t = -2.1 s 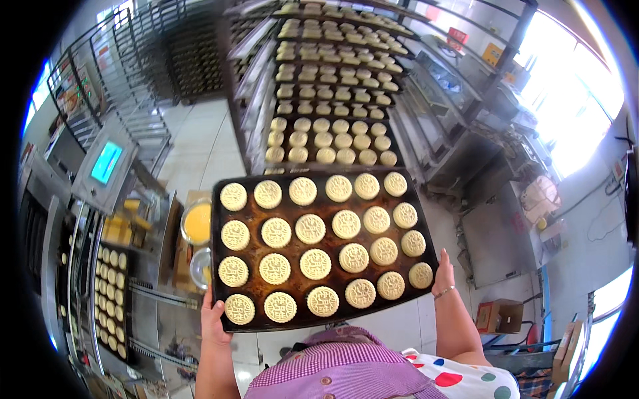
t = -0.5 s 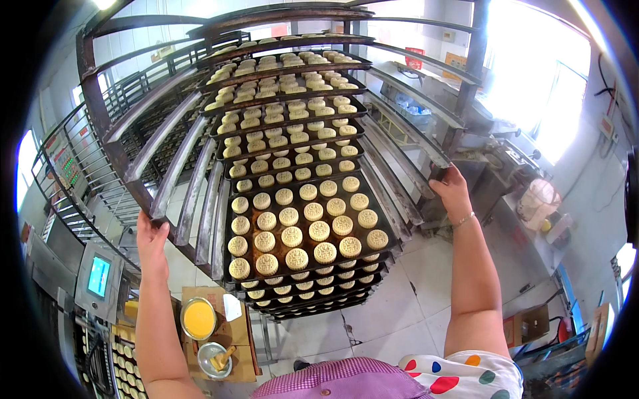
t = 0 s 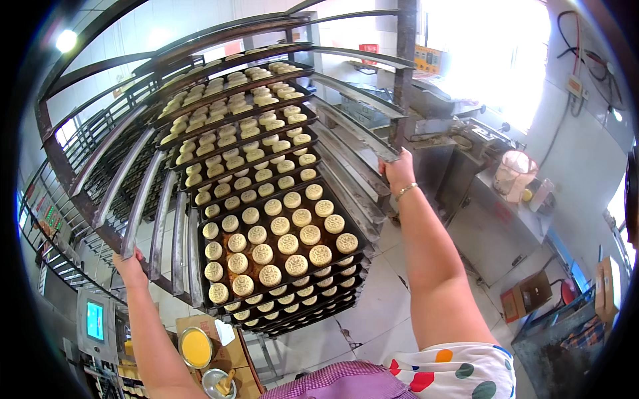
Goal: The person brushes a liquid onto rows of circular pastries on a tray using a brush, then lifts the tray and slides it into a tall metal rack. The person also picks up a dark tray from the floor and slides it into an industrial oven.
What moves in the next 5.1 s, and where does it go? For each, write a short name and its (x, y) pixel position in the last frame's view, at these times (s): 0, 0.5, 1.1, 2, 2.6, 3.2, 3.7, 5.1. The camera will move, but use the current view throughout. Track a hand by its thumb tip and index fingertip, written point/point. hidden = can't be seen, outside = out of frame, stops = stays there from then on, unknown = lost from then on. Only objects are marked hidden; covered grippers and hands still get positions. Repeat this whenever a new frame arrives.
right hand: (381, 154)/(381, 156) (374, 157)/(376, 153) (376, 153)/(381, 156) (385, 149)/(390, 154) stops

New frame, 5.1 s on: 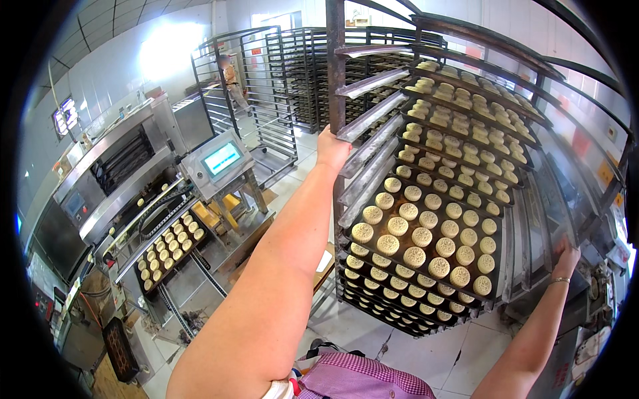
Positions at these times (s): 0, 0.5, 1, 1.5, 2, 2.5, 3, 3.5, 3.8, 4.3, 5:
left hand: (350, 136)/(348, 133) (348, 135)/(347, 133) (349, 135)/(348, 132) (350, 136)/(349, 133) (348, 136)/(347, 133) (350, 133)/(346, 134) (348, 136)/(347, 133) (346, 138)/(346, 134) (347, 136)/(346, 134) (348, 134)/(346, 133) (341, 152)/(336, 145)

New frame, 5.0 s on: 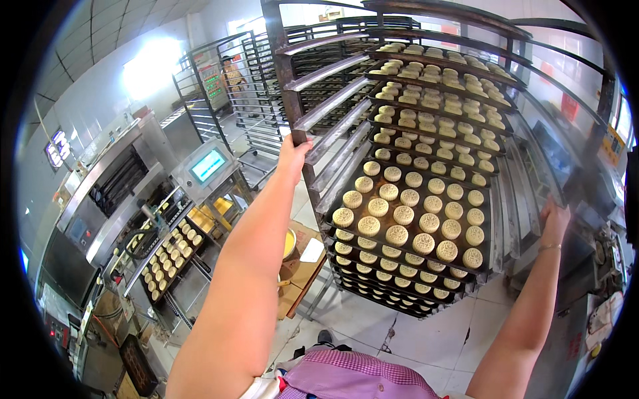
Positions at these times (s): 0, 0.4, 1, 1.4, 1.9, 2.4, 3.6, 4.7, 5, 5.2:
black baking tray of round pastries: (171, 259) (171, 259) (171, 259) (171, 259) (197, 286) (211, 294) (216, 301) (222, 310) stops
wooden-handled pastry brush: hidden (267, 286) (267, 286) (275, 287) (281, 285) (281, 276) (285, 255) (193, 292) (211, 267) (210, 265)
left hand: (311, 143)/(307, 137) (288, 284)/(284, 276) (241, 345)/(241, 339) (222, 337)/(219, 332) (211, 326)/(214, 327) (228, 351)/(229, 351) (230, 349)/(231, 350) (218, 375)/(219, 376) stops
right hand: (551, 195)/(551, 202) (554, 208)/(558, 205) (299, 310)/(295, 302) (297, 293)/(301, 284) (301, 279)/(305, 278) (284, 279)/(281, 276) (289, 260)/(289, 249) (189, 296)/(190, 289) (209, 273)/(210, 266) (207, 273)/(209, 268)

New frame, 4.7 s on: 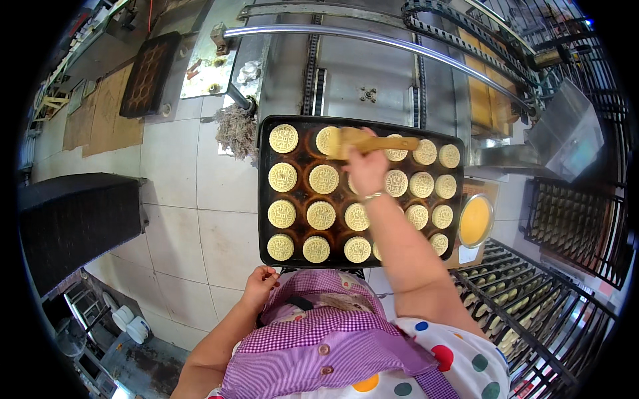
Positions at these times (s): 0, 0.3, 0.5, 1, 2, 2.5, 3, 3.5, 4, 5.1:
wooden-handled pastry brush: (367, 144) (424, 147) (435, 158) (455, 192) (484, 207) (481, 240) (473, 249) (387, 230) (391, 221) (423, 252)
left hand: (277, 275)/(275, 273) (276, 279)/(275, 277) (273, 282)/(271, 279) (279, 282)/(276, 278) (324, 294)/(321, 288) (337, 299)/(334, 290) (328, 300)/(324, 292) (300, 302)/(296, 294) (275, 304)/(272, 297) (275, 301)/(272, 292)
right hand: (357, 146)/(368, 132) (415, 150)/(424, 143) (419, 158)/(426, 154) (439, 188)/(446, 182) (474, 207)/(480, 198) (473, 236)/(475, 233) (464, 251)/(473, 241) (377, 233)/(392, 214) (375, 222)/(388, 206) (409, 252)/(417, 244)

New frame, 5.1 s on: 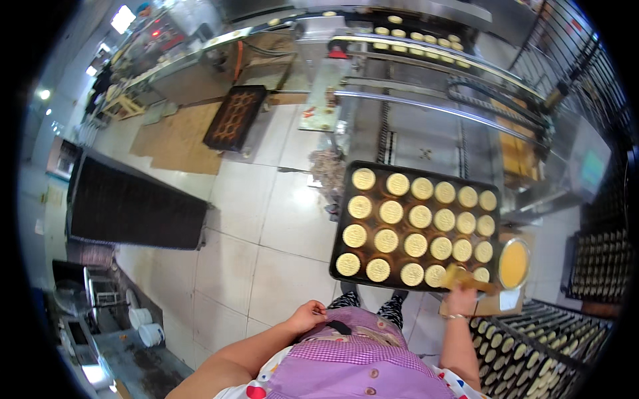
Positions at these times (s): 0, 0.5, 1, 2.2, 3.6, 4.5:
wooden-handled pastry brush: (467, 281) (455, 279) (474, 276) (352, 241) (456, 224) (508, 197)
left hand: (327, 318)/(326, 310) (335, 317)/(333, 309) (337, 317)/(336, 307) (314, 320)/(310, 312) (350, 316)/(346, 307) (378, 323)/(373, 313)
right hand: (455, 283)/(462, 277) (449, 281)/(457, 273) (468, 278)/(473, 273) (348, 258)/(356, 253) (450, 232)/(455, 234) (501, 202)/(504, 204)

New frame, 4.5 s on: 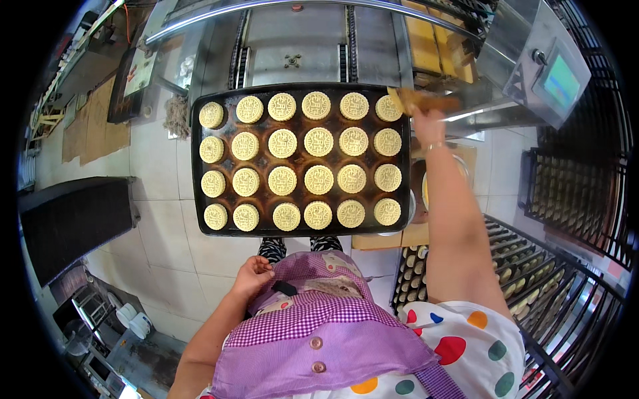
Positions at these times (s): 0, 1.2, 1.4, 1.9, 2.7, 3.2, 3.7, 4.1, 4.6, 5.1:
black baking tray of round pastries: (302, 161) (302, 161) (302, 161) (309, 160) (304, 164) (307, 274) (381, 388) (411, 379) (476, 361) (471, 367)
wooden-handled pastry brush: (421, 102) (364, 212) (318, 216) (434, 239) hidden hidden hidden hidden (339, 179) (339, 179)
left hand: (273, 273)/(268, 263) (208, 215)/(204, 212) (204, 196)/(206, 195) (201, 193)/(204, 193) (200, 187)/(213, 195) (185, 235)/(204, 234) (297, 352)/(319, 315) (437, 254)/(431, 269) (430, 344)/(435, 323) (213, 205)/(220, 195)
right hand: (411, 108)/(418, 110) (355, 210)/(364, 205) (308, 220)/(318, 209) (434, 235)/(428, 232) (437, 200)/(421, 194) (397, 330)/(388, 318) outside outside outside/(428, 391) (322, 251)/(302, 249)

